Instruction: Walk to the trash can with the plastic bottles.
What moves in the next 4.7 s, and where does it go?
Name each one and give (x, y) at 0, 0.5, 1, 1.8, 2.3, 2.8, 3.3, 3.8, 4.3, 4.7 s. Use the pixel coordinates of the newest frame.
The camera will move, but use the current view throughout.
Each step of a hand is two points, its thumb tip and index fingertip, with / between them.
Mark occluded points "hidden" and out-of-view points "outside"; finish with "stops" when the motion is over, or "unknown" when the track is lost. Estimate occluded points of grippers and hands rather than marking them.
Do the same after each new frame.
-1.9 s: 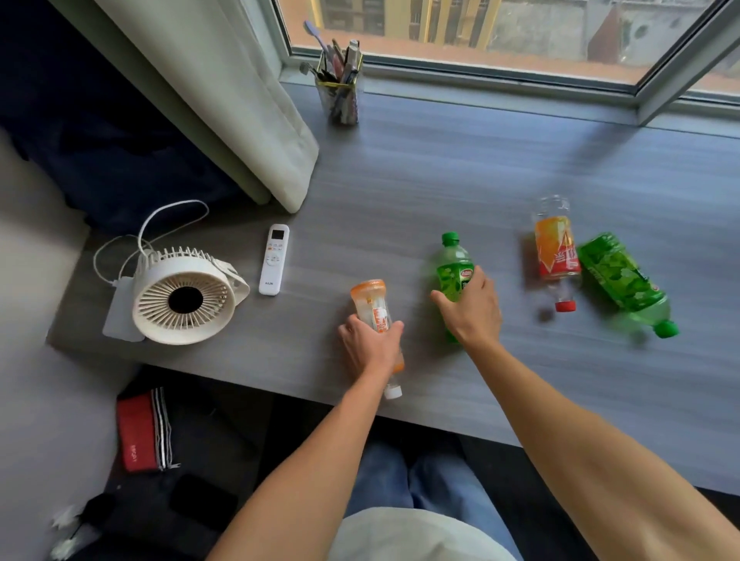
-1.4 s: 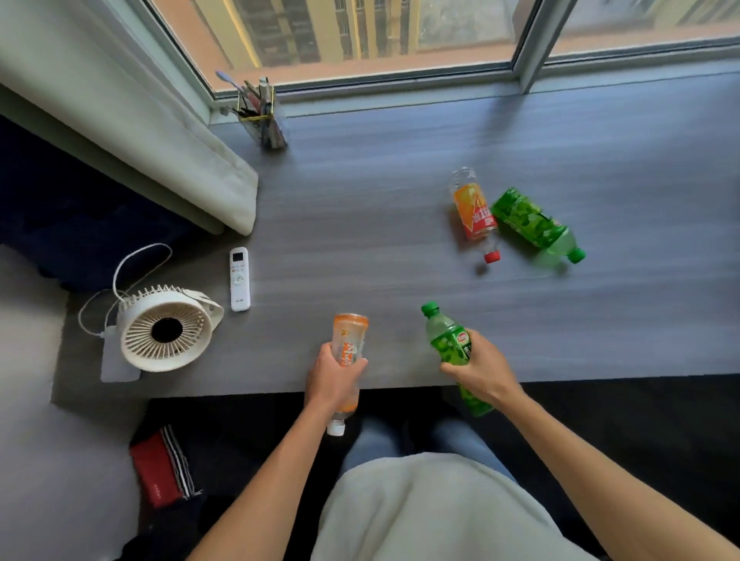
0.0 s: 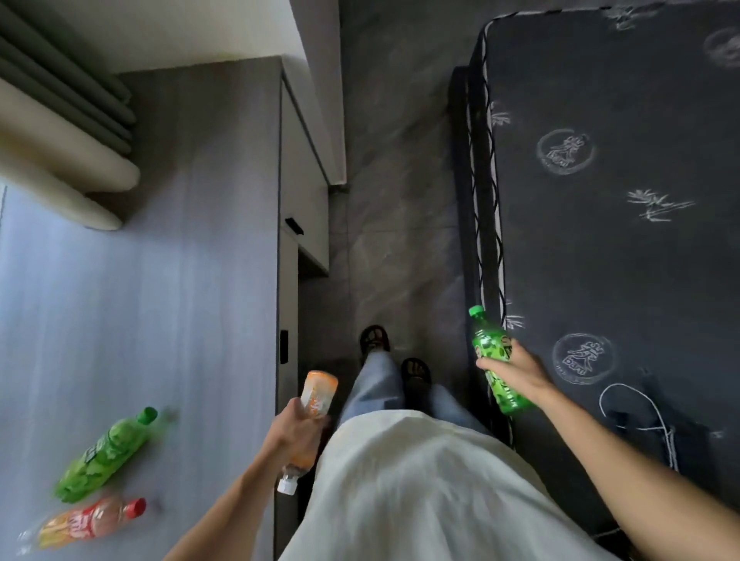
orange-label bottle with white cap: (308, 427) (309, 266) (347, 123) outside outside outside outside outside outside outside
green bottle with bright green cap: (497, 361) (480, 258) (523, 168) outside outside outside outside outside outside outside
left hand: (328, 416)/(308, 419) (329, 262)/(315, 267) (364, 128)/(348, 129) (363, 4)/(344, 16) outside outside outside outside outside outside
right hand: (476, 365)/(494, 353) (465, 273)/(475, 266) (509, 182)/(517, 187) outside outside outside outside outside outside outside

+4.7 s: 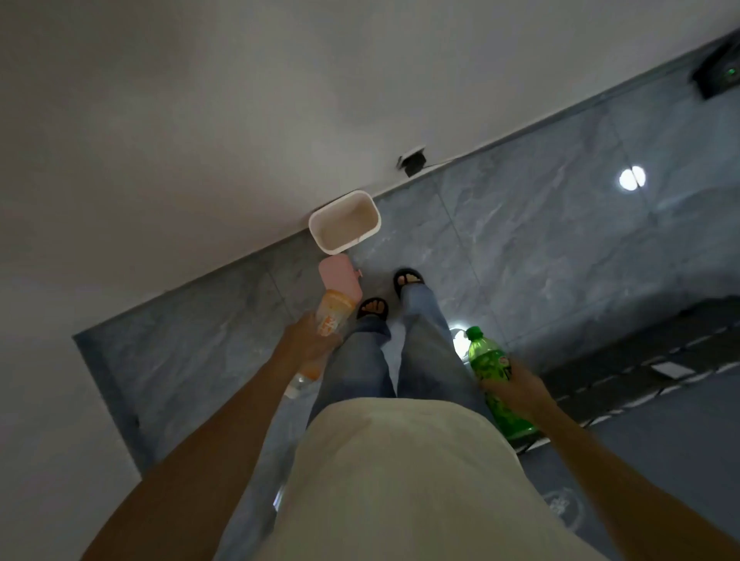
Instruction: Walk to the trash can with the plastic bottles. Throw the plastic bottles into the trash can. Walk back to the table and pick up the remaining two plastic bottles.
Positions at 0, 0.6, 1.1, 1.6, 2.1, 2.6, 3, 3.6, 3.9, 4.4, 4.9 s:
orange-label bottle with white cap: (320, 340) (349, 315) (338, 276) (334, 255) (330, 227) (349, 228) (353, 231) stops
green bottle with bright green cap: (498, 383) (437, 255) (347, 224) (347, 229) (342, 224) stops
left hand: (342, 338)/(320, 323) (361, 304)/(345, 305) (346, 270)/(334, 272) (343, 255)/(330, 251) (339, 230)/(326, 222) (358, 230)/(351, 219) (357, 233)/(352, 226) (346, 291)/(350, 296) (349, 347)/(351, 347) (358, 405)/(354, 394) (445, 507)/(453, 498)
right hand: (481, 385)/(495, 373) (426, 267)/(434, 243) (354, 236)/(347, 214) (350, 240)/(348, 231) (355, 240)/(350, 233) (368, 243)/(359, 237) (368, 242)/(360, 236) (395, 269)/(393, 270) (429, 293)/(430, 292) (469, 298)/(469, 295) (358, 353)/(360, 351)

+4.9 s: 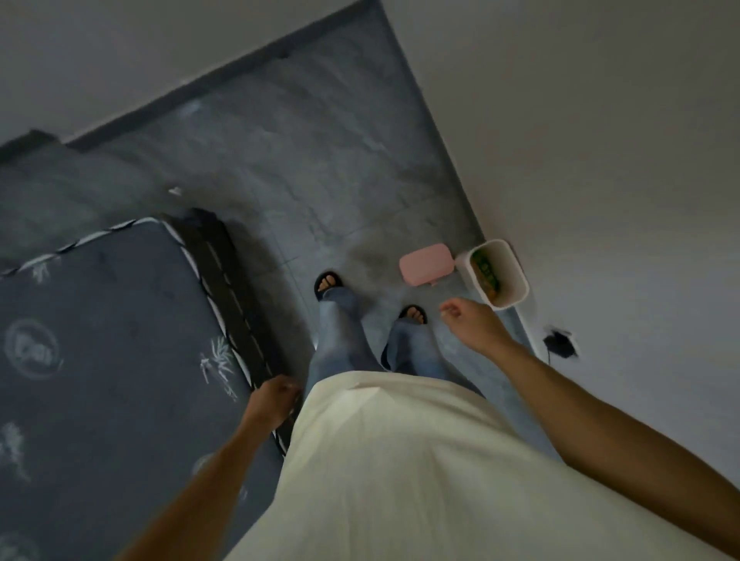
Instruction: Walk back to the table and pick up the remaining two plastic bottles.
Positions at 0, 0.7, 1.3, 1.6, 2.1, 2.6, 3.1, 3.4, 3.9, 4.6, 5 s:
left hand: (289, 395)/(297, 403) (199, 247)/(207, 249) (142, 219)/(154, 221) (118, 230)/(129, 233) outside outside outside outside outside outside outside
right hand: (445, 313)/(439, 313) (383, 237)/(383, 243) (202, 51)/(209, 62) (81, 35)/(91, 46) outside outside outside outside outside outside outside

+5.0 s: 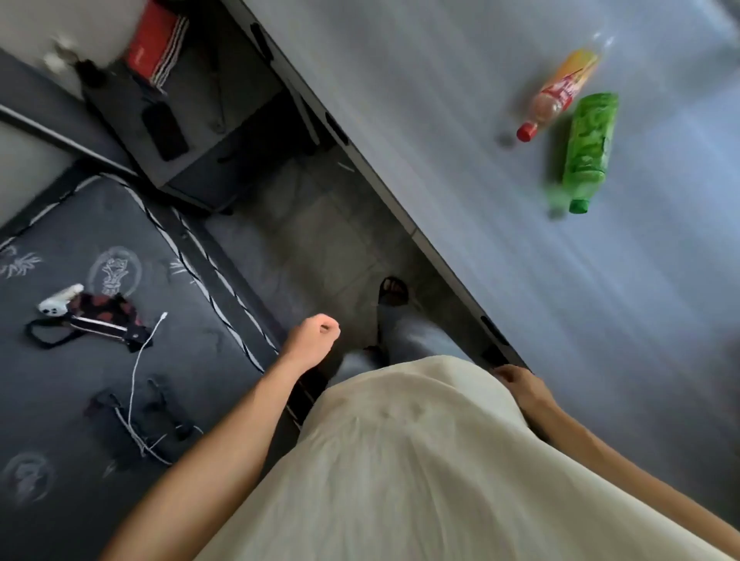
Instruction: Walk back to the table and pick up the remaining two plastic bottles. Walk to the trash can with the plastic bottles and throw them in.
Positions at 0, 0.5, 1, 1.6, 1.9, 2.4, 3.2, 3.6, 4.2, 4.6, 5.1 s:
clear bottle with red cap and yellow-red label: (563, 87) (563, 87) (563, 87) (559, 93) (545, 99) (451, 143) (461, 271) (473, 366) (541, 424) outside outside
green bottle with leaf-pattern label: (590, 150) (590, 150) (590, 150) (594, 144) (598, 155) (543, 247) (330, 400) (309, 462) outside outside outside
left hand: (336, 332)/(340, 334) (299, 268)/(304, 276) (417, 135)/(418, 142) (597, 84)/(563, 71) (579, 98)/(550, 77) (476, 152)/(474, 132) (456, 286)/(480, 280) (461, 387)/(486, 382) (536, 459)/(550, 441) outside outside
right hand: (493, 378)/(488, 379) (470, 242)/(462, 242) (502, 228)/(507, 225) (575, 134)/(627, 136) (577, 141)/(612, 151) (536, 217)/(557, 238) (355, 378)/(346, 400) (335, 446)/(322, 457) outside outside outside

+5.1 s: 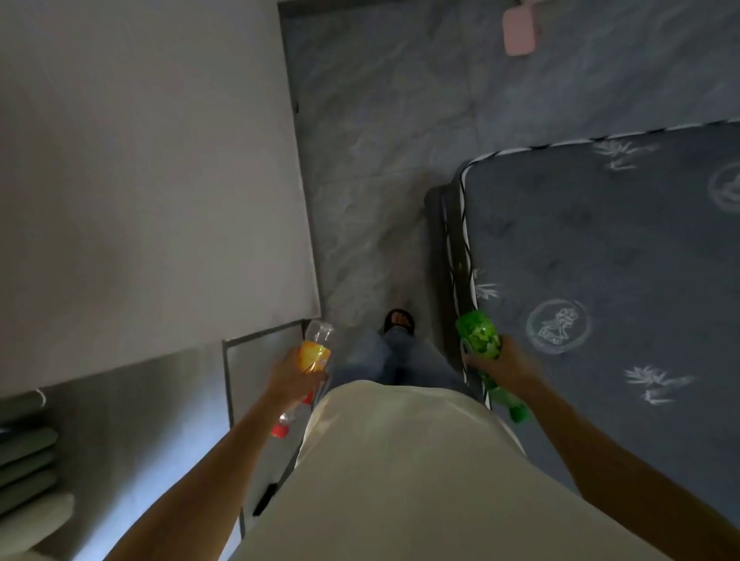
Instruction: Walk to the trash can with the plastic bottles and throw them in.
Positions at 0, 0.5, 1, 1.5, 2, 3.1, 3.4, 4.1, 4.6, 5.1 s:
clear bottle with red cap and yellow-red label: (304, 375) (289, 272) (342, 31) outside outside outside outside outside outside outside
green bottle with leaf-pattern label: (491, 362) (469, 227) (506, 215) (538, 77) (583, 17) outside outside outside outside outside
left hand: (326, 375)/(312, 362) (317, 297)/(298, 294) (357, 106)/(342, 103) (380, 43)/(367, 49) outside outside outside outside outside outside
right hand: (463, 360)/(483, 349) (442, 223)/(468, 215) (480, 204)/(501, 210) (517, 56)/(535, 75) outside/(582, 17) outside outside outside outside outside

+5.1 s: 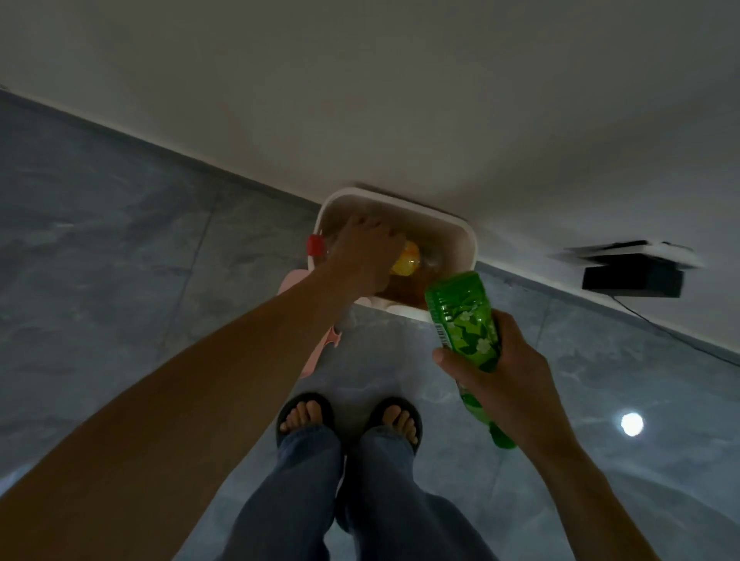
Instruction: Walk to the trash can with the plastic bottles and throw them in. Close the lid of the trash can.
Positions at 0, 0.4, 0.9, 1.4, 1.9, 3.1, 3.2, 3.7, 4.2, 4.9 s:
clear bottle with red cap and yellow-red label: (384, 256) (389, 258) (329, 246) (329, 246) (329, 246) (329, 246) (329, 246) hidden hidden hidden
green bottle with leaf-pattern label: (472, 353) (450, 308) (393, 260) (376, 267) (365, 273) (365, 273) (365, 273) hidden hidden hidden
pink trash can lid: (305, 323) (305, 323) (305, 323) (305, 323) (305, 323) (276, 370) (278, 355) (393, 259) (393, 261) (396, 251)
left hand: (383, 267)/(394, 239) (398, 268)/(412, 239) (356, 317)/(364, 290) (340, 305)/(357, 289) (278, 334)/(283, 319) (252, 423)/(264, 407) (251, 415)/(270, 388) (389, 314)/(398, 272) (374, 308)/(397, 269) (370, 303)/(396, 263)
right hand: (439, 351)/(469, 320) (420, 318)/(446, 285) (366, 283)/(393, 232) (361, 285)/(371, 234) (351, 343)/(336, 335) (286, 424)/(289, 399) (293, 410)/(304, 387) (391, 322)/(389, 317) (381, 305)/(370, 305) (375, 305)/(371, 304)

